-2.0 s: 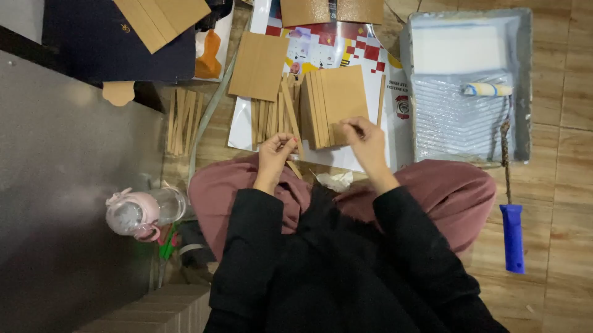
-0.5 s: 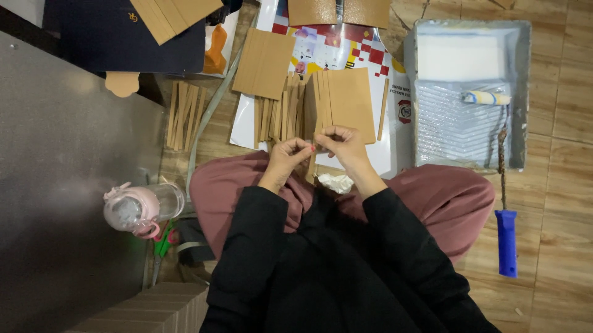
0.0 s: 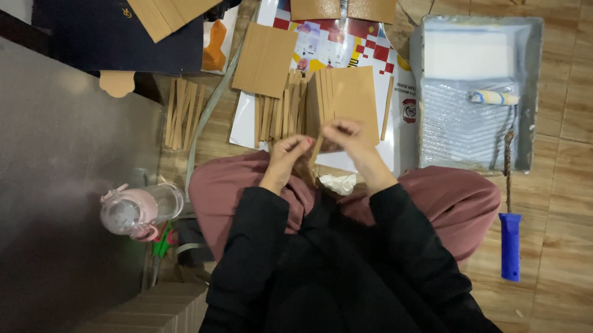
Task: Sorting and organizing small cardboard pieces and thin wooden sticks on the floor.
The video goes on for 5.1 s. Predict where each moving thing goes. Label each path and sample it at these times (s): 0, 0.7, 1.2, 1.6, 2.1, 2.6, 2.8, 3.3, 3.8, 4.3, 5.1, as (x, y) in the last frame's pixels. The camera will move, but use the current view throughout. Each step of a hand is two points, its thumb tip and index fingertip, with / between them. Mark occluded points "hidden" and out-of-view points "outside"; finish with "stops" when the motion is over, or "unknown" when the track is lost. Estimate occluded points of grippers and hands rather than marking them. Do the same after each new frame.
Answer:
thin brown strip: (317, 148) (339, 106) (336, 108) (336, 108) (336, 108) (336, 108) (336, 108) (336, 108) (336, 108) hidden hidden
thin brown strip: hidden hidden hidden hidden hidden hidden hidden (295, 99) (297, 108) (319, 160) (345, 110)
left hand: (309, 140)/(312, 139) (319, 130)/(316, 110) (318, 132)/(317, 111) (314, 134)/(314, 114) (297, 132)/(296, 115) (302, 135)/(295, 124) (300, 133)/(293, 131) (295, 128)/(298, 127) (300, 138)/(300, 135) (318, 158)/(318, 154) (317, 151)/(310, 140)
right hand: (320, 128)/(321, 130) (343, 107)/(347, 103) (360, 117)/(361, 112) (346, 149)/(351, 123) (345, 151)/(350, 123) (345, 150)/(352, 122) (347, 149)/(352, 122) (348, 147)/(353, 123) (349, 145)/(356, 126) (319, 140)/(323, 137) (348, 117)/(352, 108)

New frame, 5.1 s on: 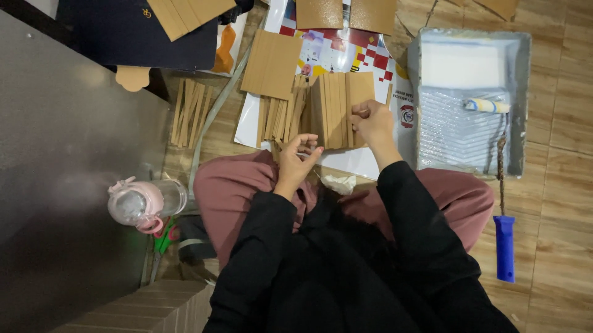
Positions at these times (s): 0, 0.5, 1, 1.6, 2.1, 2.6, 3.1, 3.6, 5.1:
brown cardboard sheet: (349, 110) (349, 110) (349, 111) (347, 115) (292, 115) (260, 117) (246, 117) stops
thin brown strip: (388, 100) (388, 100) (388, 100) (388, 100) (388, 100) (388, 100) (388, 100) (388, 100) (376, 114)
left hand: (322, 148)/(315, 138) (325, 147)/(321, 130) (326, 147)/(321, 122) (323, 147)/(316, 130) (259, 138)/(260, 124) (226, 133)/(229, 123) (212, 130)/(214, 123) (225, 129)/(220, 116) (296, 143)/(288, 142)
right hand: (351, 117)/(356, 109) (355, 118)/(358, 113) (375, 127)/(379, 117) (378, 130)/(381, 121) (318, 139)/(324, 129) (282, 141)/(287, 131) (265, 135)/(270, 128) (279, 137)/(293, 126) (384, 133)/(389, 134)

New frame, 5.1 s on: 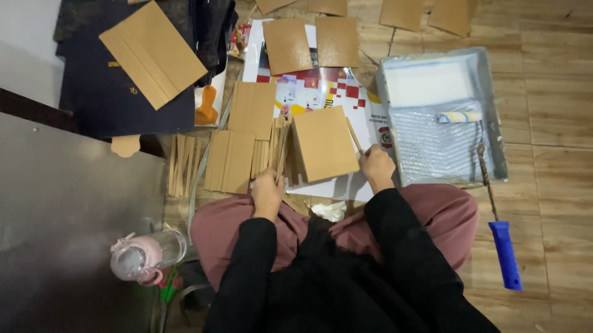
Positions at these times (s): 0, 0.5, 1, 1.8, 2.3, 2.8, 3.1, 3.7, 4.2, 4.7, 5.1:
bunch of thin brown strips: (280, 151) (279, 162) (296, 177) (303, 155) (299, 139) (280, 151) (287, 147) (285, 153) (267, 156) (268, 167) (272, 164)
thin brown strip: hidden hidden hidden hidden hidden (318, 113) (324, 119) (326, 127) (313, 142) (300, 149) (286, 150)
left hand: (281, 179)/(274, 179) (286, 187)/(285, 184) (308, 199)/(303, 190) (314, 184)/(310, 170) (314, 173)/(307, 162) (295, 173)/(297, 171) (313, 162)/(308, 159) (315, 172)/(310, 177) (274, 181)/(285, 178) (277, 182)/(280, 174) (284, 182)/(283, 174)
right hand: (364, 157)/(369, 157) (359, 166)/(359, 162) (308, 214)/(310, 206) (309, 169)/(316, 167) (304, 159)/(310, 156) (311, 153)/(315, 147) (313, 153)/(317, 148) (322, 152)/(316, 155) (313, 161)/(315, 154) (308, 163)/(310, 156) (287, 164)/(288, 160)

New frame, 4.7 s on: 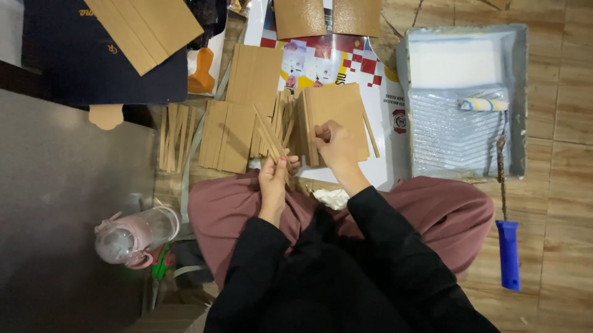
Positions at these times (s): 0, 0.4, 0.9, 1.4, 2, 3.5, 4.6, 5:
bunch of thin brown strips: (272, 142) (278, 139) (283, 147) (274, 149) (278, 154) (283, 143) (287, 161) (288, 162)
thin brown strip: (312, 127) (299, 129) (299, 129) (299, 129) (299, 129) (299, 129) hidden hidden
thin brown strip: hidden hidden hidden (323, 128) (318, 128) (311, 128) stops
thin brown strip: hidden hidden hidden hidden hidden hidden (299, 146) (345, 133)
left hand: (282, 158)/(285, 150) (290, 159)/(289, 150) (291, 163)/(295, 163) (276, 158)/(286, 150) (283, 159)/(288, 153) (290, 159)/(291, 152) (294, 165)/(301, 159) (290, 161)/(297, 153)
right hand: (315, 140)/(319, 132) (294, 141)/(296, 136) (284, 153)/(286, 147) (323, 130)/(326, 122) (326, 129)/(328, 126) (320, 142)/(320, 129) (302, 140)/(305, 136) (348, 133)/(352, 129)

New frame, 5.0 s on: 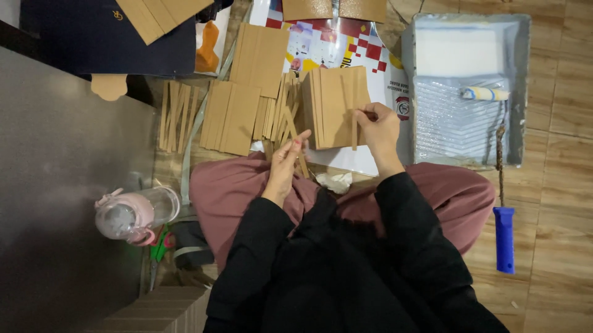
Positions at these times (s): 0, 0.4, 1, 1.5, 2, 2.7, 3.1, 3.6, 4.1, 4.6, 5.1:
thin brown strip: hidden hidden hidden hidden hidden (301, 146) (303, 144) (329, 107) (324, 107) stops
left hand: (298, 140)/(305, 132) (301, 142)/(302, 134) (302, 142)/(302, 137) (299, 140)/(301, 132) (300, 142)/(298, 144) (296, 142)/(304, 142) (302, 142)/(302, 149) (300, 140)/(303, 132) (303, 142)/(301, 128) (313, 149)/(309, 127) (311, 149)/(307, 128)
right hand: (356, 113)/(360, 110) (307, 141)/(311, 138) (325, 115)/(329, 110) (351, 116)/(354, 108) (301, 157)/(302, 151) (301, 164)/(302, 165) (302, 162)/(305, 162) (331, 121)/(335, 110) (327, 124)/(329, 113) (326, 123)/(328, 114) (347, 121)/(350, 116)

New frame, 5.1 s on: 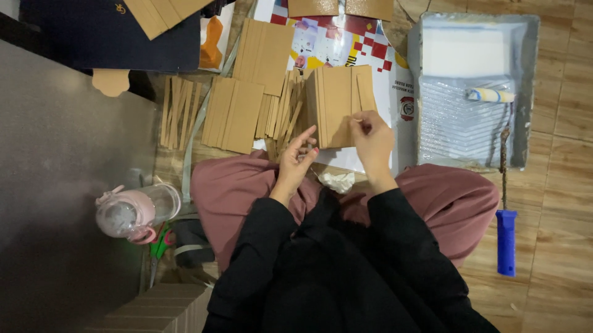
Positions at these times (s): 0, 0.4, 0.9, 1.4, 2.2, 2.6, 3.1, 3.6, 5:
thin brown strip: hidden hidden hidden hidden (287, 114) (296, 139) (300, 149) (339, 114) (334, 110)
left hand: (315, 149)/(311, 128) (317, 152)/(311, 129) (315, 154)/(309, 132) (292, 136)/(293, 132) (287, 132)/(284, 133) (290, 131)/(287, 124) (303, 147)/(303, 139) (304, 138)/(301, 125) (311, 146)/(314, 125)
right hand: (352, 123)/(355, 118) (369, 125)/(373, 122) (370, 127)/(374, 121) (374, 123)/(375, 120) (384, 121)/(378, 121) (392, 127)/(387, 126) (307, 161)/(304, 165) (344, 125)/(348, 118) (338, 118)/(339, 109)

